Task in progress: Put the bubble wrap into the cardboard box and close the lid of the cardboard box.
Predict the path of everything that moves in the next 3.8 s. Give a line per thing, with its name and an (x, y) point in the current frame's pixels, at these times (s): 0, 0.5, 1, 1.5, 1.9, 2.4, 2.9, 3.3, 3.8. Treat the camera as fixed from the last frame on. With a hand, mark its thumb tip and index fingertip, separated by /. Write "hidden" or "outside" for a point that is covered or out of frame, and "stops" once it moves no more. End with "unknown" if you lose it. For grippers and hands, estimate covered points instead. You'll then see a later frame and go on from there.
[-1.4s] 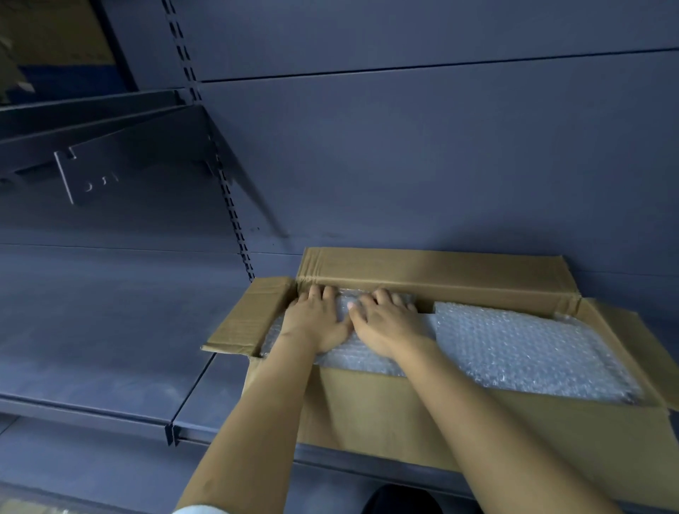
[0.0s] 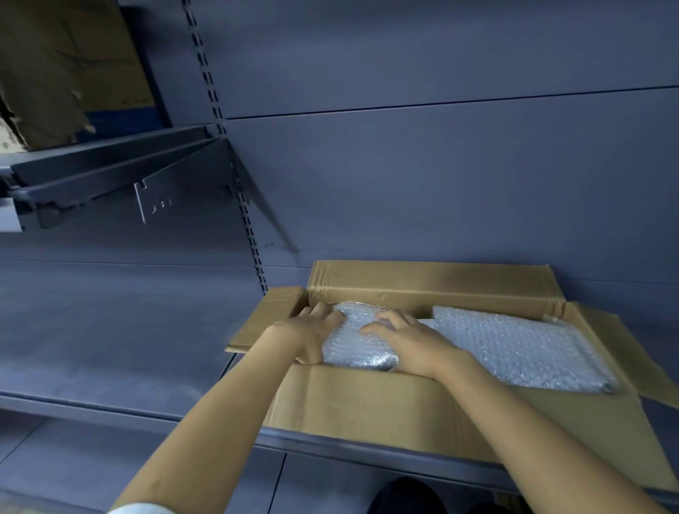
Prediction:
brown cardboard box: (446, 366) (433, 360) (438, 365) (433, 359) (432, 357) stops
clear bubble wrap bundle: (355, 337) (407, 351) (407, 351) (407, 351) (407, 351) (407, 351) (407, 351) (407, 351) hidden
left hand: (309, 355)/(341, 315) (268, 296)/(274, 286) (287, 340)/(312, 338) (253, 375)/(302, 361) (285, 365)/(300, 353) (299, 335)/(282, 304) (305, 287)/(304, 270) (309, 266)/(310, 287) (435, 345)/(423, 328)
right hand: (388, 364)/(358, 326) (535, 351)/(519, 329) (637, 374)/(597, 345) (658, 427)/(584, 384) (632, 418)/(595, 385) (569, 357)/(583, 321) (531, 293)/(565, 272) (588, 276)/(587, 305) (552, 308)/(550, 311)

